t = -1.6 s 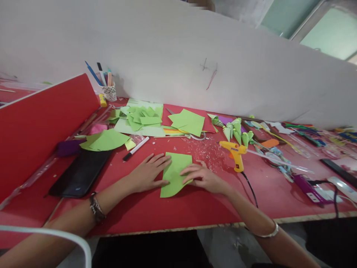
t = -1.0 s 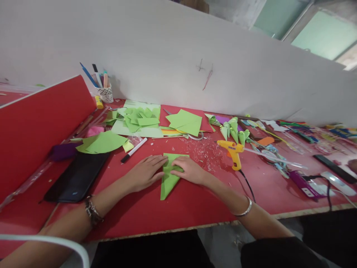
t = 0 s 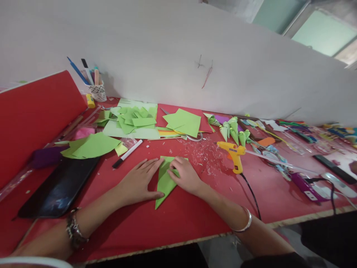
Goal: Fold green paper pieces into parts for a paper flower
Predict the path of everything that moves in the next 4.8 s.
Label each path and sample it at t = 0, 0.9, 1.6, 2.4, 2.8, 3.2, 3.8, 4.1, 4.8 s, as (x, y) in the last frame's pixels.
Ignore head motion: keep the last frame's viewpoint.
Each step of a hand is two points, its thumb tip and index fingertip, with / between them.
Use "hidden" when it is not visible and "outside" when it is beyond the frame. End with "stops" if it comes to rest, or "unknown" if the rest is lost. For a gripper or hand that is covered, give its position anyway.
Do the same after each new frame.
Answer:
left hand: (163, 195)/(165, 160) (163, 200)/(165, 161) (163, 201)/(165, 162) (163, 202)/(164, 162) (160, 204)/(163, 164) (157, 204)/(166, 173) (156, 205)/(169, 185) stops
right hand: (169, 171)/(171, 171) (169, 170)/(171, 171) (169, 169)/(171, 171) (169, 169)/(171, 170) (169, 168)/(171, 170) (168, 169)/(171, 170) (169, 169)/(170, 169) (170, 202)/(162, 195) (185, 192)/(178, 183)

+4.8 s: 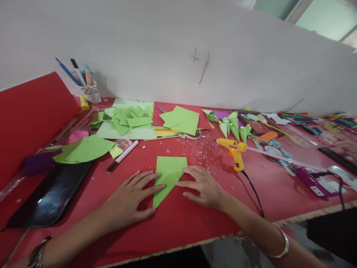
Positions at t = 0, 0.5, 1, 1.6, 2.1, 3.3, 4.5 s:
green folded paper sheet: (167, 177) (168, 176) (165, 179) (176, 174) (175, 184) (172, 181) (174, 179)
left hand: (154, 208)/(167, 186) (152, 208)/(167, 185) (158, 205)/(167, 172) (157, 174)/(172, 172) (161, 200)/(171, 187) (161, 189)/(157, 188) (157, 198)/(171, 194)
right hand: (184, 194)/(176, 184) (194, 175)/(187, 165) (181, 175)/(174, 166) (181, 200)/(183, 158) (186, 187)/(176, 181) (175, 188)/(178, 183) (176, 184)/(181, 184)

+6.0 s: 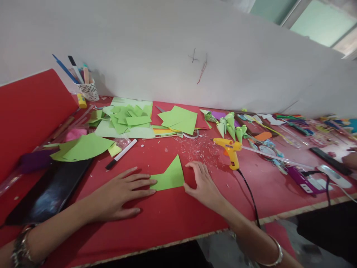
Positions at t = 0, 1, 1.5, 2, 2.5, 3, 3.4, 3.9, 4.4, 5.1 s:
green folded paper sheet: (170, 178) (166, 177) (168, 179) (158, 184) (156, 184) (155, 182) (155, 180) (157, 173) (157, 173) (157, 164)
green rectangular paper strip: hidden hidden (178, 180) (172, 186) (169, 186) (167, 184) (169, 179) (174, 172) (173, 172) (173, 156)
left hand: (139, 209)/(158, 194) (156, 171)/(160, 150) (159, 162)/(159, 163) (162, 159)/(157, 168) (160, 158)/(153, 168) (158, 157)/(151, 167) (157, 157)/(154, 163) (156, 158)/(146, 168) (156, 157)/(146, 168) (152, 154)/(145, 162)
right hand: (188, 183)/(186, 169) (182, 168)/(173, 174) (180, 164)/(166, 169) (170, 162)/(169, 155) (166, 162)/(166, 172) (166, 164)/(170, 175) (168, 166)/(169, 173) (174, 159)/(180, 169) (175, 159)/(183, 169) (179, 157)/(186, 166)

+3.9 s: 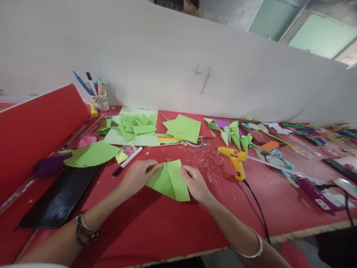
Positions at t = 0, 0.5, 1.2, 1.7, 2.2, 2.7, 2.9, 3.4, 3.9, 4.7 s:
green folded paper sheet: (162, 181) (162, 181) (162, 172) (154, 164) (153, 166) (152, 161) (154, 164) (160, 160) (165, 156) (167, 184)
green rectangular paper strip: (178, 181) (178, 181) (178, 164) (177, 162) (177, 164) (185, 156) (179, 156) (149, 124) (146, 128) (146, 128)
left hand: (161, 165)/(152, 175) (161, 165)/(151, 175) (157, 162)/(151, 169) (163, 165)/(156, 180) (165, 167)/(157, 187) (163, 166)/(153, 181) (165, 171)/(163, 169) (166, 172)/(162, 177) (160, 162)/(158, 169) (153, 180)/(146, 193)
right hand: (179, 168)/(185, 178) (180, 168)/(188, 178) (184, 165)/(190, 175) (184, 164)/(185, 172) (183, 165)/(188, 177) (190, 159)/(189, 166) (183, 158)/(181, 160) (156, 129)/(156, 126) (167, 121)/(161, 120) (193, 165)/(189, 170)

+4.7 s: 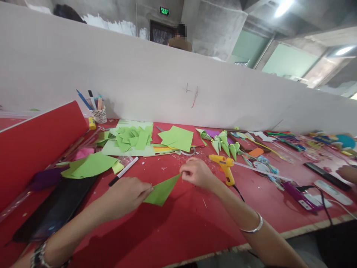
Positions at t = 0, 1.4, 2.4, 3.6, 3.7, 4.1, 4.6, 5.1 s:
green folded paper sheet: (162, 191) (173, 177) (160, 180) (162, 200) (163, 203) (171, 203) (171, 197) (172, 196)
left hand: (149, 188)/(142, 201) (143, 175)/(148, 168) (157, 165)/(163, 170) (166, 176)/(165, 182) (165, 184)/(166, 177) (165, 237)/(169, 212) (165, 206)/(158, 209) (161, 197)/(154, 203)
right hand: (186, 172)/(183, 177) (186, 174)/(186, 181) (162, 204)/(161, 179) (186, 202)/(171, 201) (183, 208)/(172, 207) (183, 210)/(178, 212) (182, 198)/(185, 206) (181, 194)/(185, 202)

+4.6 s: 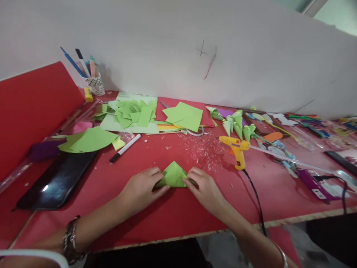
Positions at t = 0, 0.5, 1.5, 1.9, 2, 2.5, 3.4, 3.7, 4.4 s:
left hand: (168, 185)/(160, 187) (163, 176)/(157, 181) (156, 182)/(170, 180) (166, 183)/(176, 177) (163, 185)/(176, 176) (158, 186)/(176, 172) (156, 189)/(176, 171) (157, 188)/(176, 171) (172, 165)/(163, 171)
right hand: (186, 178)/(188, 186) (184, 175)/(188, 182) (184, 174)/(188, 181) (184, 175)/(188, 180) (184, 175)/(188, 181) (177, 181)/(172, 175) (198, 194)/(190, 185) (206, 187)/(199, 181) (187, 162)/(184, 165)

